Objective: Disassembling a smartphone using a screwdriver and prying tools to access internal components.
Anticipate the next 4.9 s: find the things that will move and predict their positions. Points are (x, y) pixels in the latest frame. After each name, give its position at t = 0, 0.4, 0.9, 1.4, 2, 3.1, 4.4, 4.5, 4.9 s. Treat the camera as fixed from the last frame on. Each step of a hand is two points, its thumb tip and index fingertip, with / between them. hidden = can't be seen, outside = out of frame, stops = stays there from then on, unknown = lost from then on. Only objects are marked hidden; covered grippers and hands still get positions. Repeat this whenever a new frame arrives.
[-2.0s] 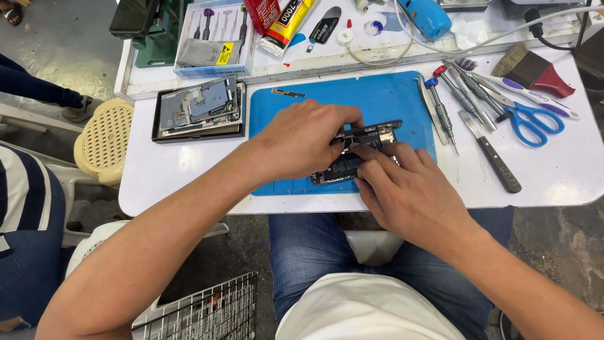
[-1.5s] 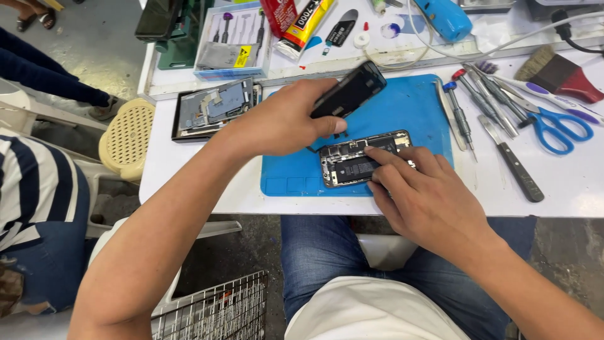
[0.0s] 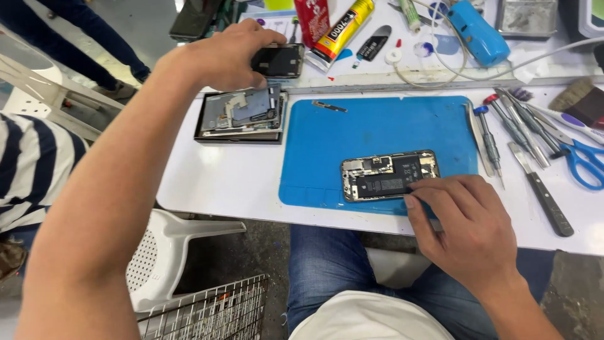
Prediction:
opened phone body with exposed battery: (390, 176) (390, 176) (390, 172) (392, 169) (404, 172) (478, 287) (459, 278) (454, 273) (436, 262)
left hand: (262, 85)/(284, 42) (317, 131)/(326, 96) (371, 199)/(366, 166) (371, 198)/(365, 157) (392, 195)/(375, 162) (466, 299)/(454, 291) (448, 285)/(439, 283) (444, 284)/(431, 285) (433, 272)/(424, 266)
right hand: (408, 197)/(417, 197) (428, 194)/(432, 188) (419, 189)/(421, 187) (412, 187)/(415, 177) (425, 165)/(418, 161) (501, 274)/(494, 260) (481, 269)/(466, 252) (478, 267)/(461, 250) (468, 267)/(467, 230)

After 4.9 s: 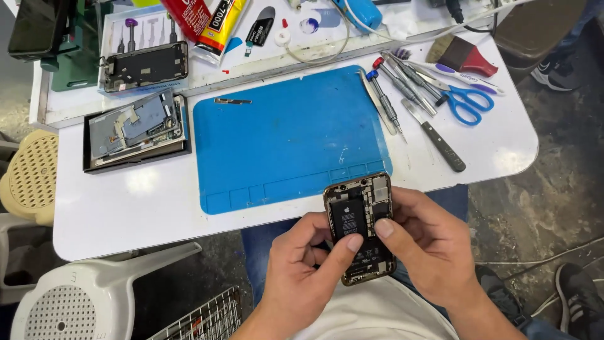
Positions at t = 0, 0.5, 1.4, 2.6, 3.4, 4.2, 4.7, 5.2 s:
opened phone body with exposed battery: (361, 229) (366, 230) (365, 232) (289, 145) (306, 168) (301, 170) stops
left hand: (356, 240)/(349, 236) (359, 242)/(350, 238) (357, 240)/(354, 234) (284, 174)/(270, 111) (292, 198)/(284, 149) (229, 244)/(236, 249) (271, 284)/(273, 283) (283, 254)/(279, 234)
right hand: (385, 225)/(379, 191) (381, 228)/(378, 196) (387, 230)/(378, 196) (420, 210)/(413, 198) (398, 203)/(392, 190) (547, 253)/(527, 256) (434, 259)/(433, 251) (423, 213)/(417, 211)

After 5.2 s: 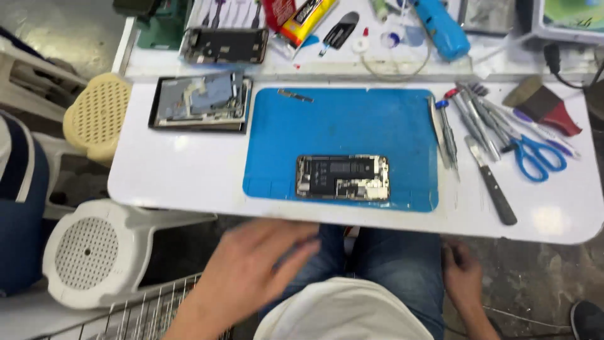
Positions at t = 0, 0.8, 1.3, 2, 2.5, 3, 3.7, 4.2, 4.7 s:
opened phone body with exposed battery: (343, 178) (362, 199) (385, 258) (379, 253) (362, 194) (364, 194) (363, 197) (303, 156) (340, 158)
left hand: (316, 256)/(316, 236) (371, 241)/(363, 159) (385, 296)/(374, 229) (376, 265)/(383, 232) (350, 198)/(355, 170) (348, 200)/(354, 172) (348, 205)/(352, 175) (318, 190)/(302, 123) (331, 156)/(323, 107)
right hand: (447, 250)/(440, 246) (423, 236)/(425, 199) (431, 242)/(423, 222) (432, 239)/(422, 205) (394, 236)/(398, 200) (362, 241)/(403, 185) (364, 241)/(402, 193) (376, 234)/(376, 206) outside

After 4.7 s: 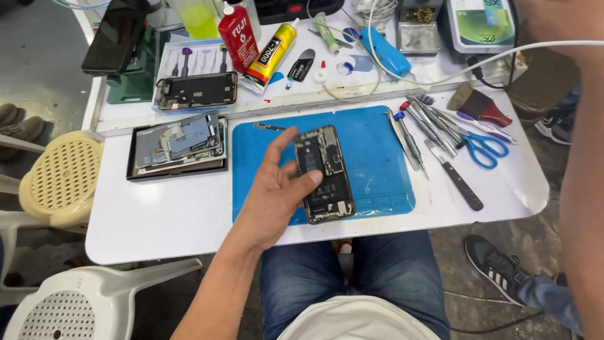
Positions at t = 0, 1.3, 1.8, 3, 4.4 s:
opened phone body with exposed battery: (323, 175) (342, 169) (342, 175) stops
white plastic screen box with green label: (482, 23) (597, 156) (470, 266) (387, 250) (383, 257)
left hand: (316, 173)/(300, 131) (335, 190)/(300, 134) (363, 232)/(350, 182) (389, 280)/(382, 213) (346, 231)/(341, 205)
right hand: (495, 6)/(523, 7) outside/(601, 141) (475, 259)/(461, 226) (412, 294)/(407, 244) (451, 277)/(425, 298)

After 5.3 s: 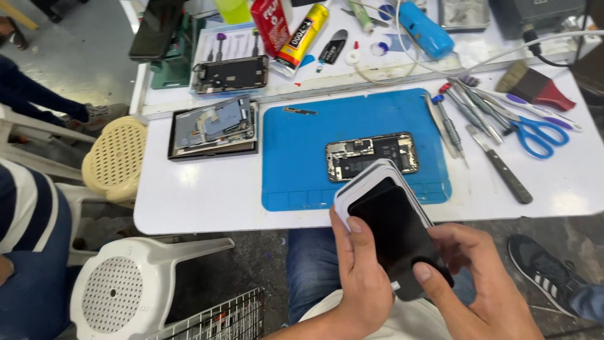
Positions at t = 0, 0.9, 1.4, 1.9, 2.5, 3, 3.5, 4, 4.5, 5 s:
white plastic screen box with green label: (382, 212) (415, 68) outside (526, 16) (526, 16) (526, 16) (526, 16) (526, 16) (529, 7) outside
glossy black replacement phone screen: (400, 238) (487, 239) (519, 252) (499, 241) (444, 214) (354, 188) (364, 193) (361, 188) (351, 185) (344, 184)
left hand: (350, 224)/(334, 206) (405, 20)/(425, 12) outside outside (362, 124)/(382, 74) (320, 182)/(321, 180) (349, 191)/(363, 159) (365, 210)/(371, 173) (347, 206)/(358, 170) (343, 206)/(352, 170)
right hand: (423, 259)/(432, 229) (523, 255)/(510, 213) (548, 283)/(551, 239) (523, 266)/(527, 231) (454, 213)/(421, 187) (447, 185)/(397, 187) (394, 179)/(395, 172) (468, 130)/(464, 123) unknown

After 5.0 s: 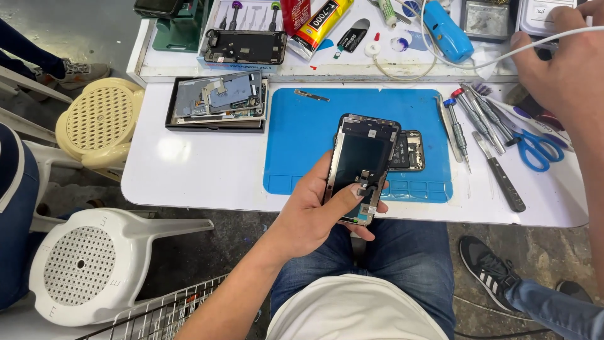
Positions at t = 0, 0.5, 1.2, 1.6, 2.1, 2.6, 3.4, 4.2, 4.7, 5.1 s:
glossy black replacement phone screen: (361, 168) (354, 157) (403, 110) (403, 116) (400, 119) stops
left hand: (360, 189)/(368, 156) (356, 177)/(362, 156) (378, 122)/(385, 104) (373, 128)/(381, 112) (367, 127)/(375, 116) (368, 128)/(374, 115) (369, 130)/(375, 115) (370, 128)/(374, 115) stops
right hand: (522, 36)/(556, 19) (521, 81)/(539, 65) (403, 166)/(412, 157) (386, 169)/(392, 160) (384, 170)/(386, 158) (377, 172)/(379, 153) (378, 171)/(380, 160) (374, 170)/(377, 155) (374, 171)/(376, 156) (381, 177)/(380, 162)

